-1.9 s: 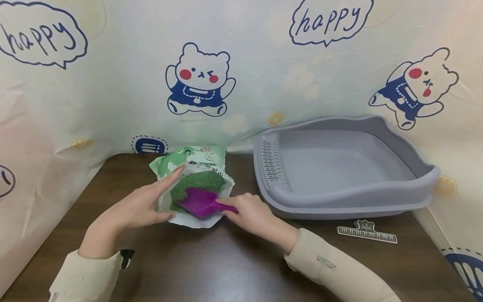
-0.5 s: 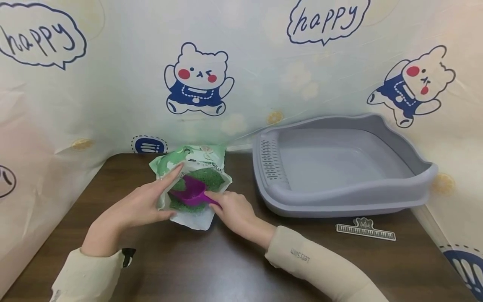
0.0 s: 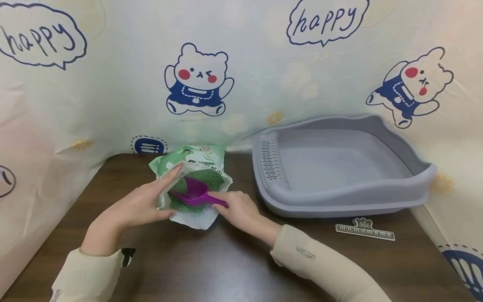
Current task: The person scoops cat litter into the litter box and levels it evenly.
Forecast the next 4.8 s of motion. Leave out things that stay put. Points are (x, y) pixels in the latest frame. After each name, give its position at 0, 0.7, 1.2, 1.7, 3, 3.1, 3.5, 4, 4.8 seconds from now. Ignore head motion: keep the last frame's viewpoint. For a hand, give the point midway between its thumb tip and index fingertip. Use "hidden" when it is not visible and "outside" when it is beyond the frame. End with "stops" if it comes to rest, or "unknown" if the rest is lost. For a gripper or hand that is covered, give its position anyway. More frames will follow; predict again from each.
purple plastic scoop: (196, 195) (203, 195) (207, 199) (212, 201) (239, 196) (245, 192) (274, 180) (302, 166) (328, 147)
right hand: (202, 200) (213, 204) (223, 210) (230, 212) (263, 208) (269, 206) (297, 197) (323, 182) (346, 160)

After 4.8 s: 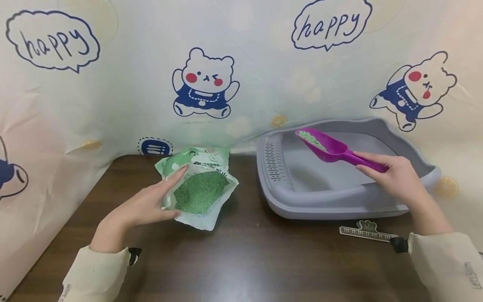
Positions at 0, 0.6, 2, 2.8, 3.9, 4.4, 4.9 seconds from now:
purple plastic scoop: (332, 149) (337, 152) (338, 164) (341, 165) (341, 161) (340, 161) (334, 162)

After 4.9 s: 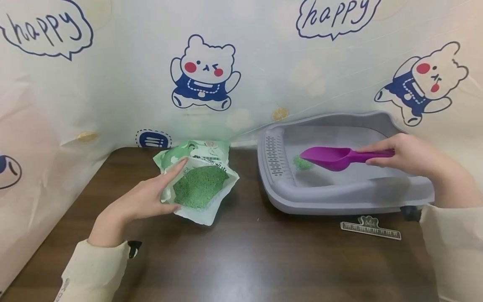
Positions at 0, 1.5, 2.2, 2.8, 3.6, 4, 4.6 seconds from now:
purple plastic scoop: (338, 158) (260, 192) (236, 192) (225, 198) (220, 195) (215, 193) (207, 189)
right hand: (357, 160) (281, 196) (250, 199) (235, 205) (225, 203) (220, 200) (214, 195)

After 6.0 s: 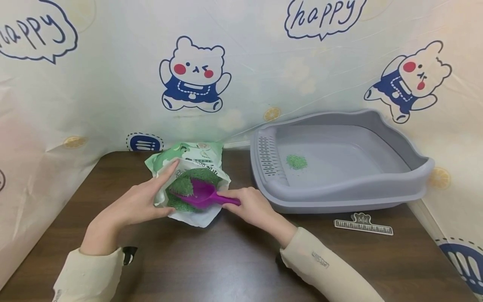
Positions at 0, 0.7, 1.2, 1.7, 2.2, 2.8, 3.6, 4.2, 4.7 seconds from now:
purple plastic scoop: (202, 195) (206, 196) (212, 194) (217, 193) (224, 193) (239, 184) (272, 171) (296, 162) (321, 153)
right hand: (212, 200) (221, 205) (230, 206) (238, 208) (247, 208) (264, 201) (295, 193) (317, 184) (340, 174)

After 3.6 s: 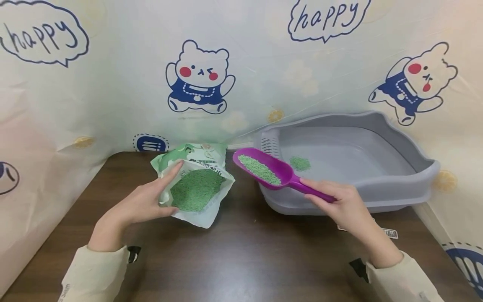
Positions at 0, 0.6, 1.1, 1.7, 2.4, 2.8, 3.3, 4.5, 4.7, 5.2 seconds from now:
purple plastic scoop: (275, 172) (299, 163) (323, 155) (341, 148) (336, 151) (335, 157) (333, 165) (332, 165) (334, 165) (339, 163)
right hand: (297, 194) (319, 185) (343, 176) (359, 167) (353, 163) (351, 165) (348, 169) (343, 165) (345, 165) (350, 163)

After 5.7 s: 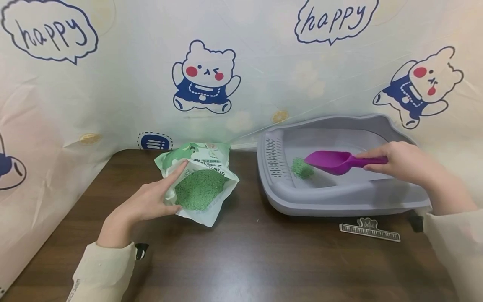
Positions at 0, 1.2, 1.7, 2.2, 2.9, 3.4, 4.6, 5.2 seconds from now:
purple plastic scoop: (339, 162) (307, 167) (282, 180) (265, 189) (240, 200) (233, 204) (224, 205) (216, 200)
right hand: (354, 165) (325, 178) (304, 192) (287, 199) (257, 207) (247, 210) (231, 207) (223, 203)

